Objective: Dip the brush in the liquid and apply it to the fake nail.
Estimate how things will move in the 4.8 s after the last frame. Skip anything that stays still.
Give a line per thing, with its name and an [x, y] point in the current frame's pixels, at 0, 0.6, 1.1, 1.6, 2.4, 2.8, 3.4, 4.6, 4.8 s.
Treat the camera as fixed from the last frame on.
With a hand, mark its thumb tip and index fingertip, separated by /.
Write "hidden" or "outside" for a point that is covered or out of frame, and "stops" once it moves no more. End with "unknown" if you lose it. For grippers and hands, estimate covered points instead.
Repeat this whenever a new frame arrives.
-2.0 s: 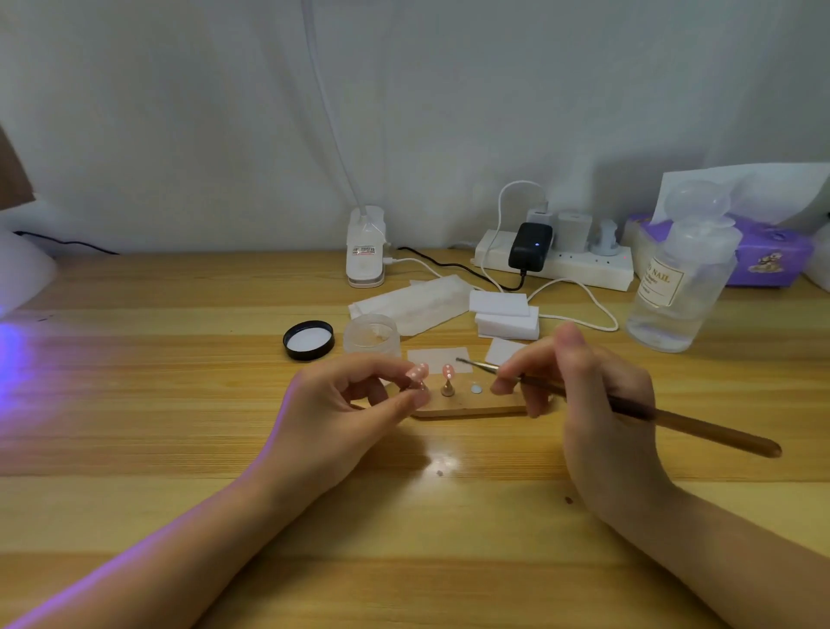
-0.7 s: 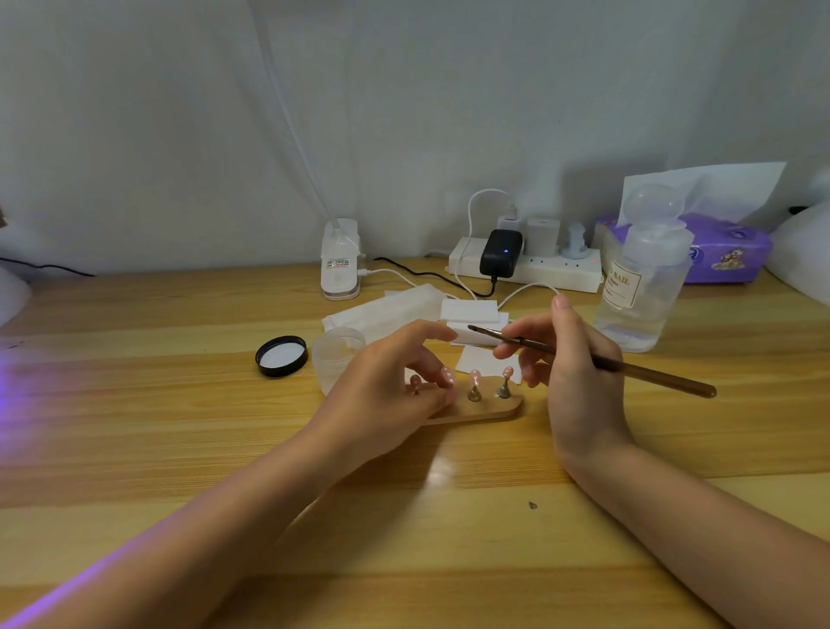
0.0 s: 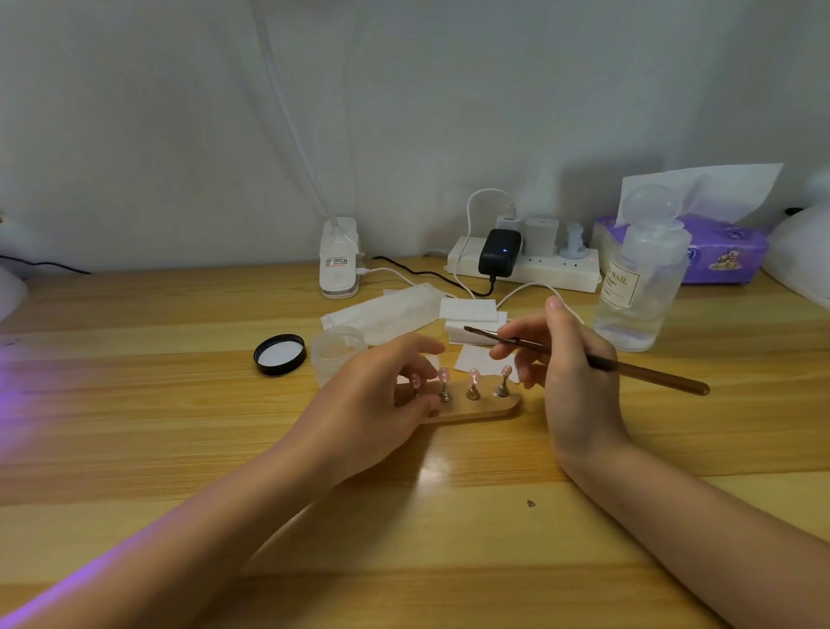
brown-handled nail brush: [587, 359] [587, 359] [587, 360] [578, 363] [368, 265] [333, 281] [343, 288] [426, 261] [455, 254]
pink fake nail on a metal peg: [415, 380] [414, 382] [410, 374] [386, 416] [274, 338] [279, 337] [284, 340] [334, 364] [344, 371]
left hand: [441, 395]/[456, 342] [429, 378]/[454, 337] [433, 380]/[447, 337] [394, 438]/[406, 424] [285, 350]/[299, 335] [289, 343]/[294, 334] [293, 347]/[301, 336] [341, 378]/[352, 353] [349, 383]/[363, 363]
right hand: [547, 299]/[495, 333] [547, 299]/[495, 333] [545, 298]/[494, 332] [511, 303]/[486, 324] [298, 299]/[337, 298] [286, 305]/[337, 311] [288, 298]/[329, 320] [383, 236]/[389, 281] [414, 211]/[403, 261]

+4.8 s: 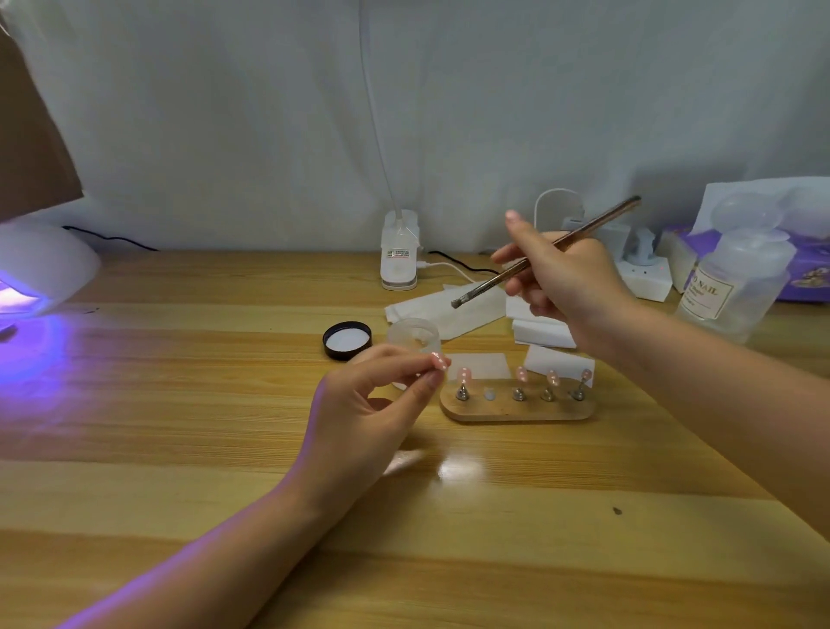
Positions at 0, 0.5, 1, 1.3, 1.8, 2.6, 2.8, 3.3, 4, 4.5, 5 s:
brown-handled nail brush: [546, 253] [646, 426] [624, 439] [656, 437] [659, 435] [632, 437] [653, 430] [635, 427] [626, 435] [614, 434] [616, 436]
pink fake nail on a metal peg: [438, 362] [470, 393] [468, 398] [468, 397] [468, 400] stops
left hand: [444, 374]/[456, 356] [472, 408]/[488, 392] [468, 412]/[486, 399] [464, 409]/[483, 398] [466, 411]/[486, 400] [464, 412]/[486, 405] [463, 414]/[486, 407] [468, 411]/[486, 397] [467, 409]/[476, 395] stops
right hand: [506, 206]/[491, 257] [553, 371]/[523, 380] [537, 382]/[504, 396] [562, 370]/[528, 407] [562, 371]/[528, 417] [543, 374]/[510, 416] [563, 364]/[523, 410] [551, 365]/[515, 400] [549, 373]/[509, 397] [538, 377]/[500, 400] [538, 378]/[498, 410]

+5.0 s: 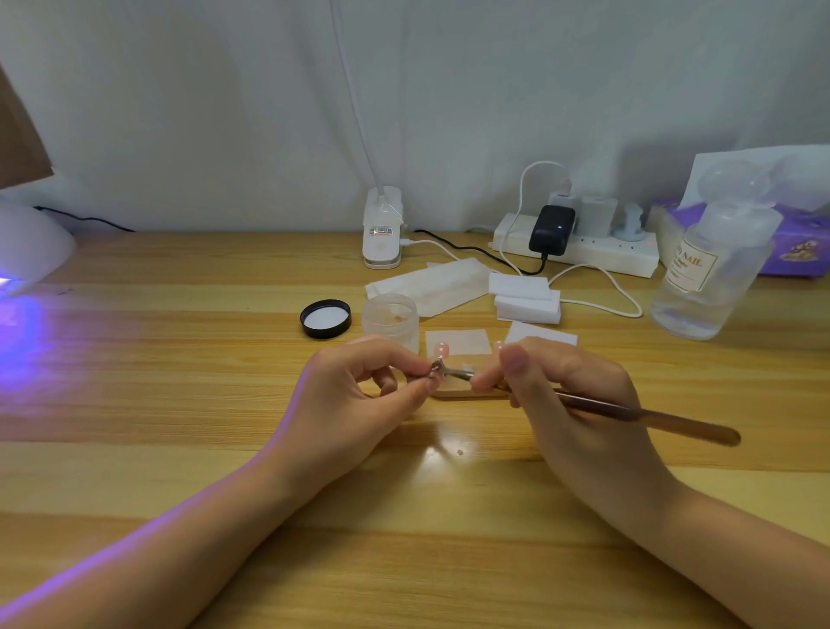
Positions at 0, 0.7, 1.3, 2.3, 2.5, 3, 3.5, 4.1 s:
brown-handled nail brush: [587, 405] [578, 425] [581, 419] [582, 407] [595, 425] [579, 417] [601, 413] [611, 409]
right hand: [508, 346]/[469, 381] [492, 360]/[473, 393] [511, 350]/[477, 394] [513, 343]/[476, 389] [525, 354]/[477, 412] [486, 359]/[479, 369] [554, 340]/[491, 407] [569, 334]/[500, 409]

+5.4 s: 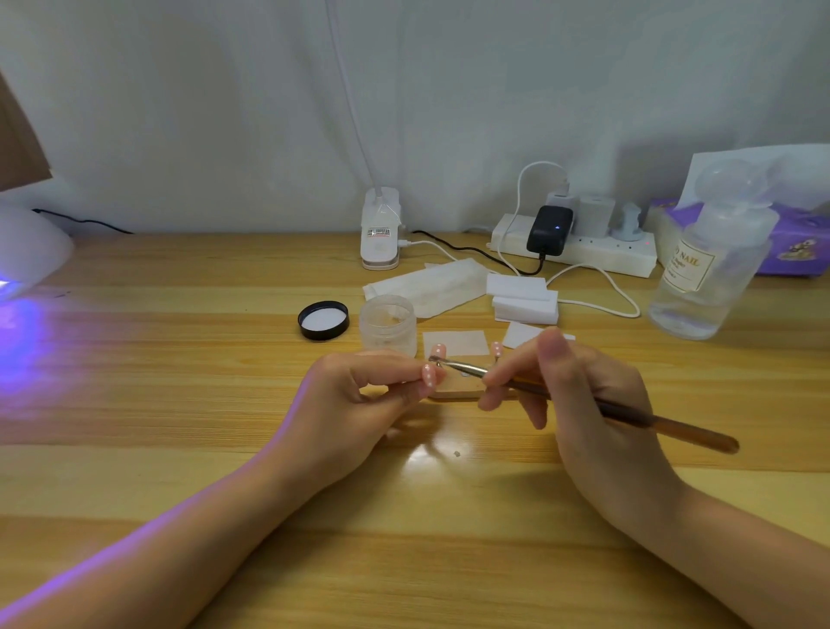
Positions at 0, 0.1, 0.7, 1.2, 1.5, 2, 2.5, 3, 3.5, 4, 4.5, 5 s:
brown-handled nail brush: [585, 403] [588, 407] [605, 429] [595, 424] [575, 420] [584, 414] [594, 406] [595, 410] [594, 406] [601, 409] stops
left hand: [438, 382]/[458, 367] [434, 383]/[455, 362] [438, 388]/[460, 368] [435, 387]/[453, 377] [435, 386]/[457, 378] [440, 388]/[458, 372] [437, 384]/[454, 367] [437, 386]/[455, 361] [438, 384]/[452, 367] [440, 383]/[446, 369] [436, 386]/[442, 373] [438, 385]/[444, 377]
right hand: [532, 332]/[483, 387] [525, 339]/[479, 401] [541, 339]/[495, 414] [541, 343]/[485, 414] [525, 339]/[469, 391] [530, 339]/[479, 392] [543, 333]/[490, 387] [540, 337]/[488, 395] [548, 338]/[487, 390] [553, 335]/[491, 391] [553, 337]/[489, 397] [550, 338]/[490, 398]

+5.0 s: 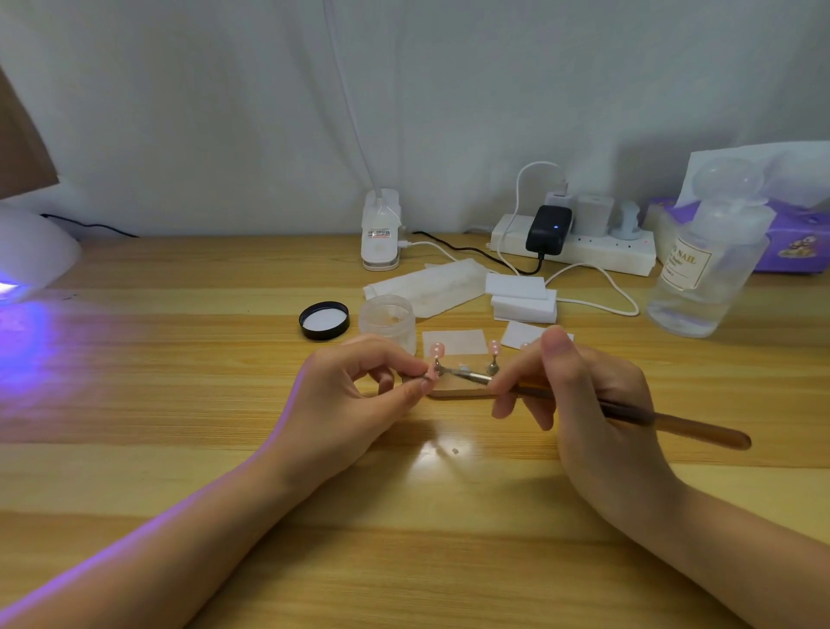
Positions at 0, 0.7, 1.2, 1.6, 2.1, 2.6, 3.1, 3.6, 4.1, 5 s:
brown-handled nail brush: [597, 406] [577, 402] [575, 401] [576, 399] [588, 406] [596, 407] [591, 411] [558, 403] [565, 412] [556, 408]
right hand: [544, 335]/[485, 395] [514, 332]/[475, 393] [519, 336]/[475, 392] [518, 332]/[477, 388] [532, 337]/[481, 397] [542, 336]/[486, 400] [536, 340]/[484, 411] [464, 364]/[478, 364] [513, 347]/[478, 402] [500, 344]/[468, 388]

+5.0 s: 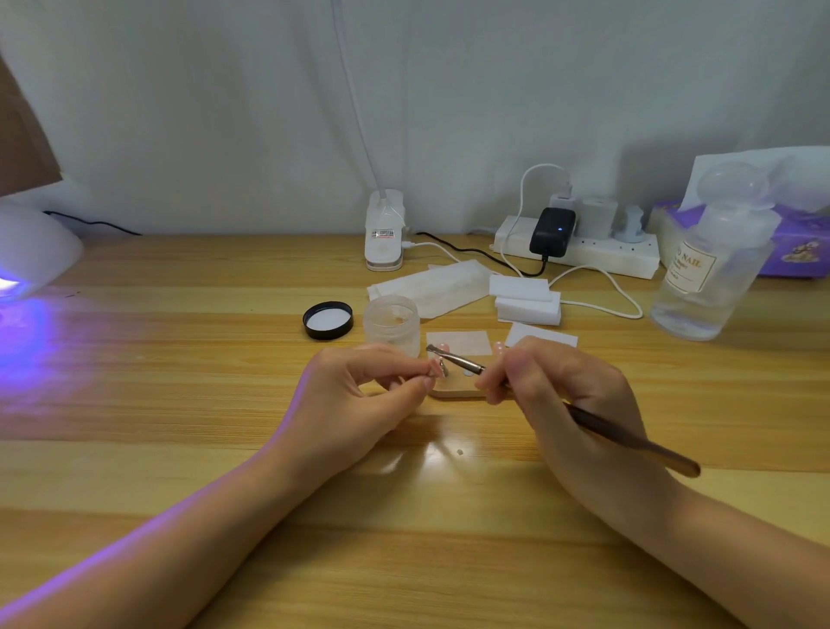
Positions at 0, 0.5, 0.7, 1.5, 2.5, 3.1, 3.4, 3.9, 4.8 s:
brown-handled nail brush: [564, 410] [567, 412] [593, 414] [578, 406] [578, 403] [584, 402] [595, 400] [582, 403] [606, 390]
right hand: [508, 345]/[475, 389] [512, 349]/[475, 398] [546, 342]/[497, 411] [534, 339]/[487, 397] [541, 339]/[489, 394] [542, 335]/[491, 394] [549, 328]/[497, 392] [540, 338]/[489, 397] [563, 318]/[513, 376]

